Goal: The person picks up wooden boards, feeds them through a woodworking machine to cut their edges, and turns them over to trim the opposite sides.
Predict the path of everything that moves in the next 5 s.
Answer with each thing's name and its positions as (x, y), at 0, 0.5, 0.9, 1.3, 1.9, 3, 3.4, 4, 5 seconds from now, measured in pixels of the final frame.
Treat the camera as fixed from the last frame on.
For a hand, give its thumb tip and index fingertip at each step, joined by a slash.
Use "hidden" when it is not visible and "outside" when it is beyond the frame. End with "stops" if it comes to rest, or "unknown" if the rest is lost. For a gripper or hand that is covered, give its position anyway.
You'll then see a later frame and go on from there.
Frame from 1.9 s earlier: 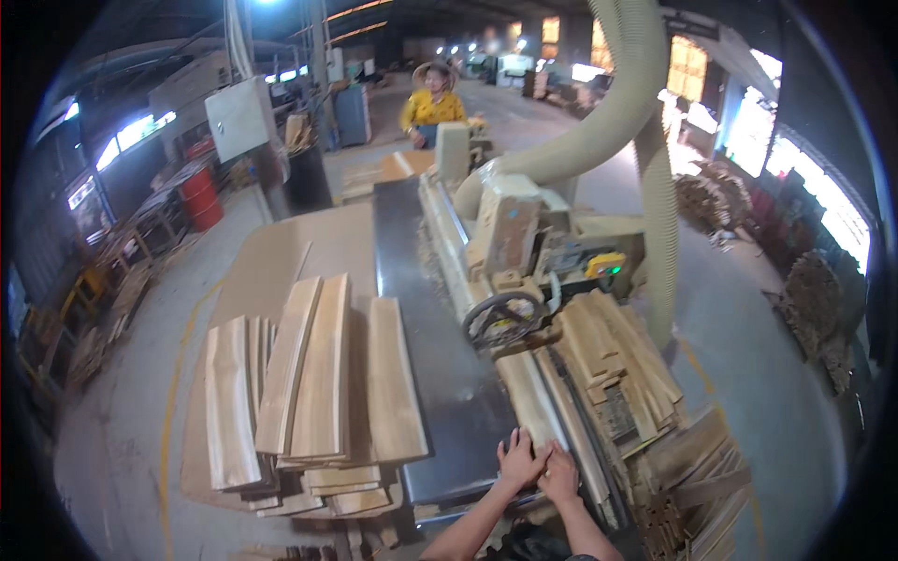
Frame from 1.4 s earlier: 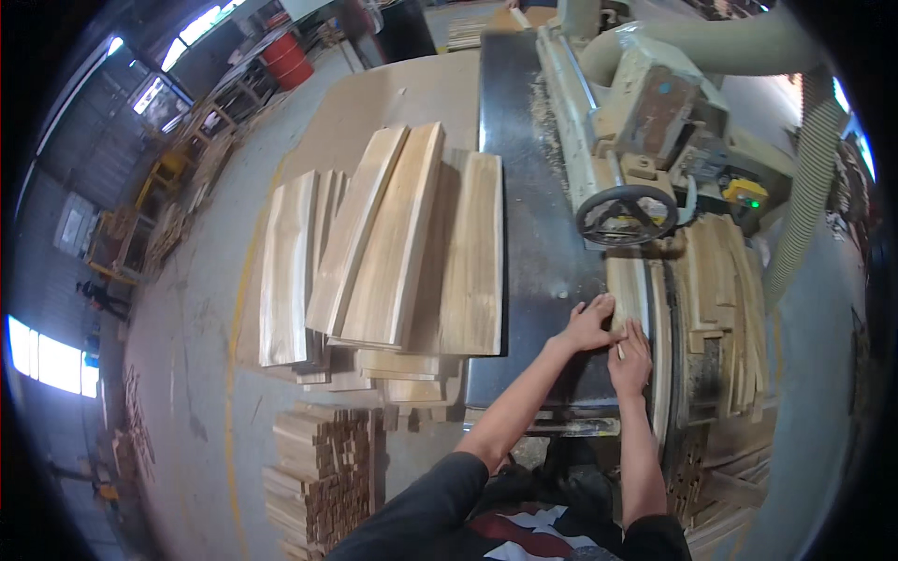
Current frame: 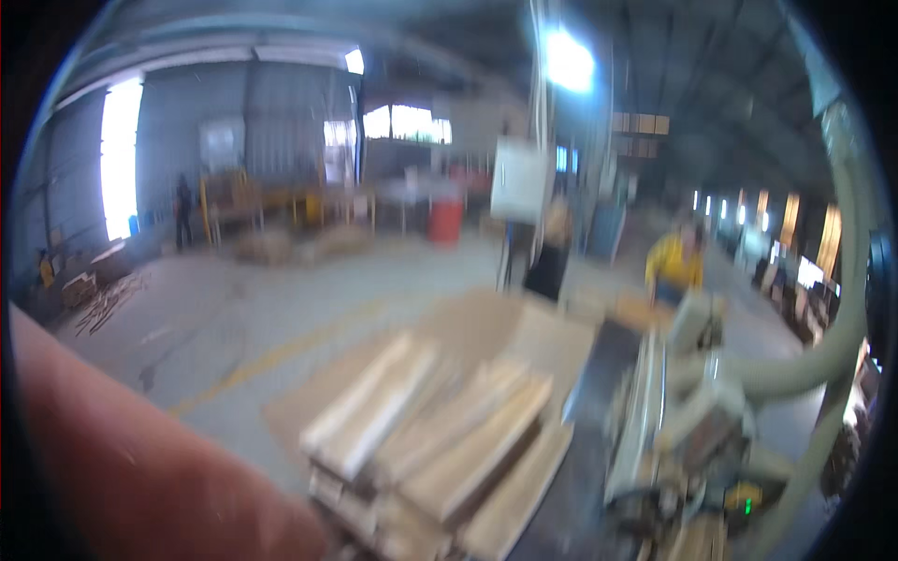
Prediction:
narrow wooden board: (449, 418) (449, 418) (449, 418) (449, 418) (481, 517) outside (606, 555) (622, 539) hidden
tan wooden board: (481, 446) (481, 446) (481, 446) (481, 446) (481, 446) (481, 446) (481, 446) (481, 446) outside

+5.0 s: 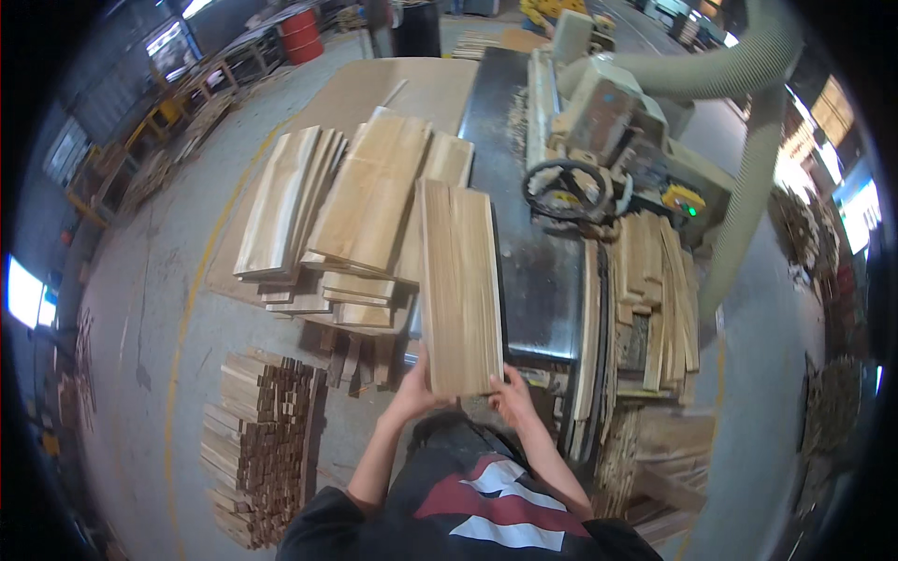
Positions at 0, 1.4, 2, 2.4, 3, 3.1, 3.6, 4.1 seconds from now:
tan wooden board: (460, 288) (546, 261) (550, 239) (529, 227) hidden hidden hidden hidden
wide grainy wooden board: (373, 189) (373, 189) (373, 189) (372, 202) (453, 319) (471, 336) (456, 343) (470, 350)
left hand: (452, 399)/(418, 339) (505, 350)/(513, 296) (456, 245)/(452, 245) (363, 239)/(352, 242) (438, 407)/(413, 374) (446, 420)/(426, 389) (465, 400)/(498, 406) (457, 409)/(486, 414)
right hand: (491, 375)/(496, 362) (557, 345)/(549, 362) (583, 287)/(576, 300) (499, 240)/(486, 248) (484, 402)/(487, 383) (495, 424)/(499, 403) (461, 485)/(450, 468) (480, 474)/(473, 460)

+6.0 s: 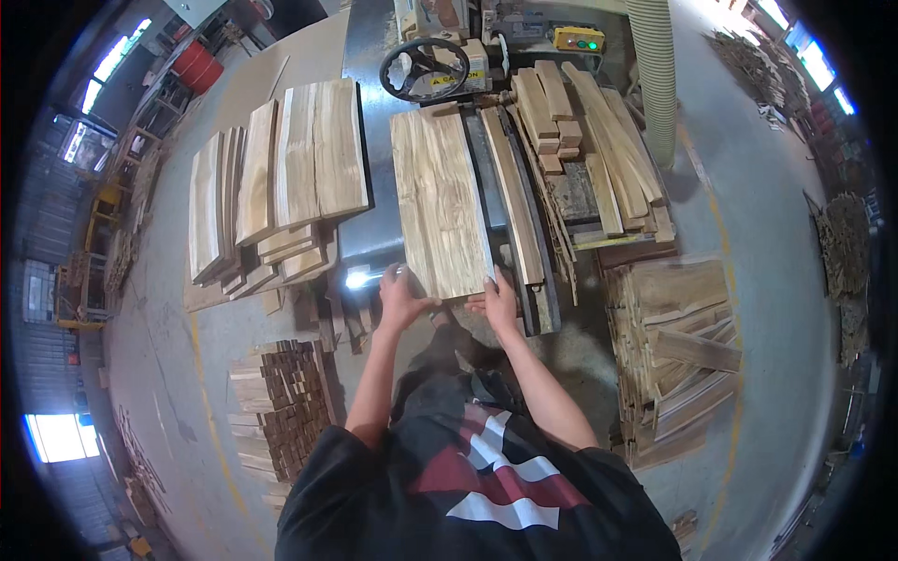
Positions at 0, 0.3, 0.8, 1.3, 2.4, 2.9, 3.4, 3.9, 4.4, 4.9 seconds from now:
tan wooden board: (343, 35) (343, 35) (343, 35) (343, 35) (343, 35) (343, 35) hidden hidden hidden (338, 67)
wide grainy wooden board: (441, 203) (436, 194) (435, 190) (434, 184) (429, 143) (407, 125) (442, 124) outside stops
left hand: (438, 304)/(407, 265) (439, 292)/(409, 253) (439, 289)/(412, 249) (437, 283)/(407, 244) (446, 230)/(409, 210) (415, 174)/(392, 172) (363, 119)/(377, 121) (394, 77)/(397, 79) (397, 61)/(405, 63) (300, 119)/(341, 123)
right hand: (485, 279)/(494, 265) (486, 265)/(492, 254) (487, 261)/(491, 260) (485, 254)/(490, 253) (484, 216)/(492, 216) (472, 199)/(482, 200) (449, 166)/(457, 168) (444, 168)/(448, 180) (451, 171)/(455, 183) (461, 175)/(465, 188)

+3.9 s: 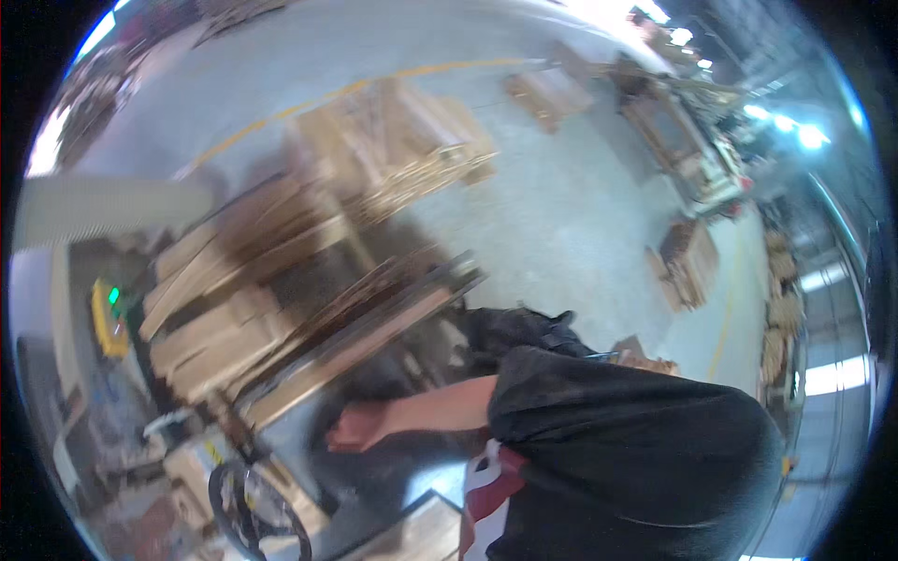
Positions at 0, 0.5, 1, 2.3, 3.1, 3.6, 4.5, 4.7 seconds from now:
tan wooden board: hidden hidden outside (408, 394) (329, 436) (305, 457) hidden hidden
left hand: (235, 538)/(233, 534) (213, 540)/(208, 530) outside (430, 346)/(402, 404) (335, 402)/(327, 430) (315, 446)/(309, 462) outside outside
right hand: (335, 441)/(344, 431) (336, 432)/(345, 421) (338, 418)/(349, 408) (442, 324)/(443, 340) (366, 367)/(385, 377) (313, 391)/(336, 394) (323, 423)/(329, 412) (325, 417)/(332, 407)

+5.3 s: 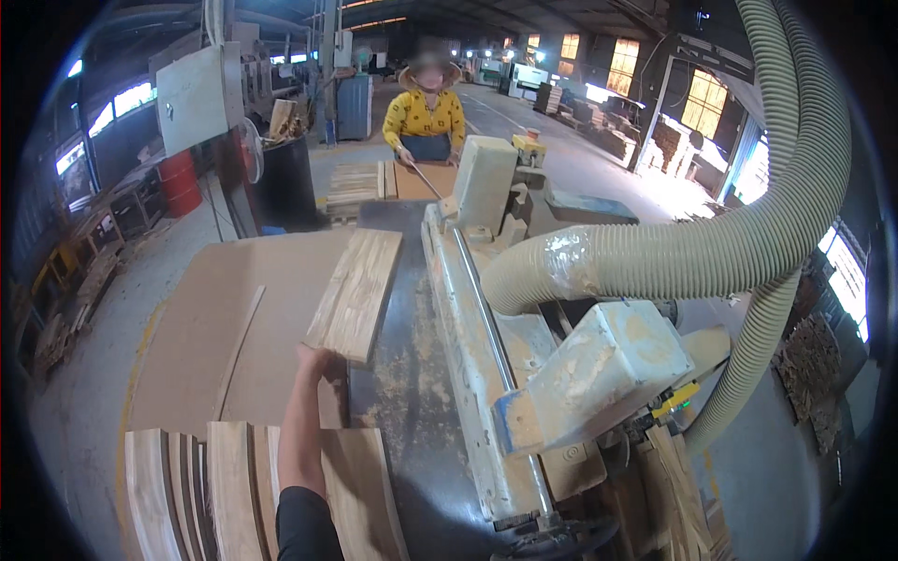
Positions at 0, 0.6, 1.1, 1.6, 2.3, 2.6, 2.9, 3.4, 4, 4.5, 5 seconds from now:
tan wooden board: hidden hidden hidden hidden hidden hidden hidden hidden (379, 337) (391, 317) (407, 369)
wide grainy wooden board: (354, 295) hidden outside outside outside outside outside outside (522, 542) hidden hidden
left hand: (333, 345)/(315, 342) (370, 498)/(336, 491) outside outside outside outside outside outside (462, 539)/(439, 520) (413, 377)/(398, 361) (428, 440)/(423, 434)

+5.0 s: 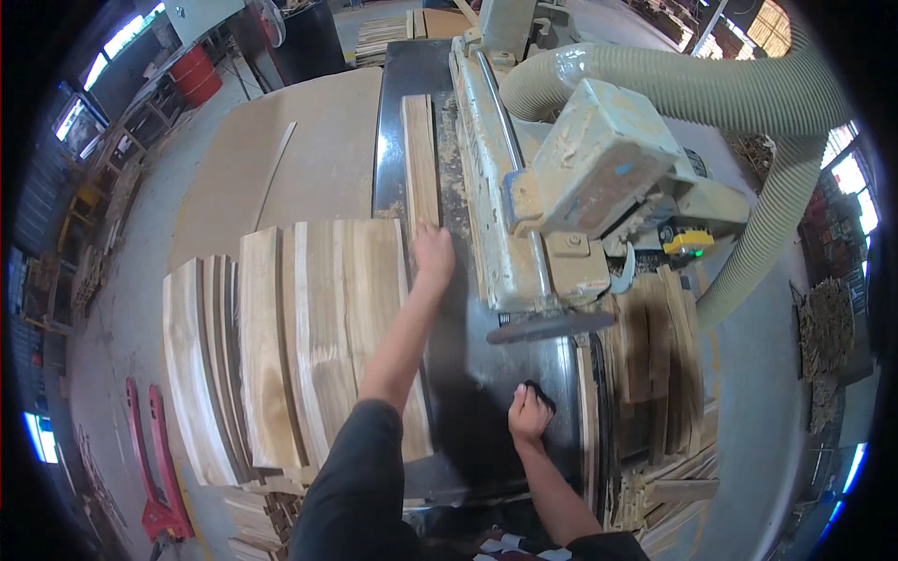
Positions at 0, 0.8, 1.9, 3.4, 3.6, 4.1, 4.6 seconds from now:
tan wooden board: (421, 165) (507, 462) (506, 512) (545, 434) (537, 424) (523, 396) (530, 360)
left hand: (442, 245)/(438, 239) (513, 513)/(510, 499) (457, 516)/(430, 513) (526, 396)/(521, 380) (528, 382)/(521, 369) (496, 344)/(491, 340) (484, 412)/(485, 408)
right hand: (520, 386)/(522, 395) (513, 481)/(519, 469) (515, 496)/(521, 472) (530, 473)/(533, 453) (532, 457)/(543, 436) (533, 403)/(541, 384) (544, 362)/(552, 350)

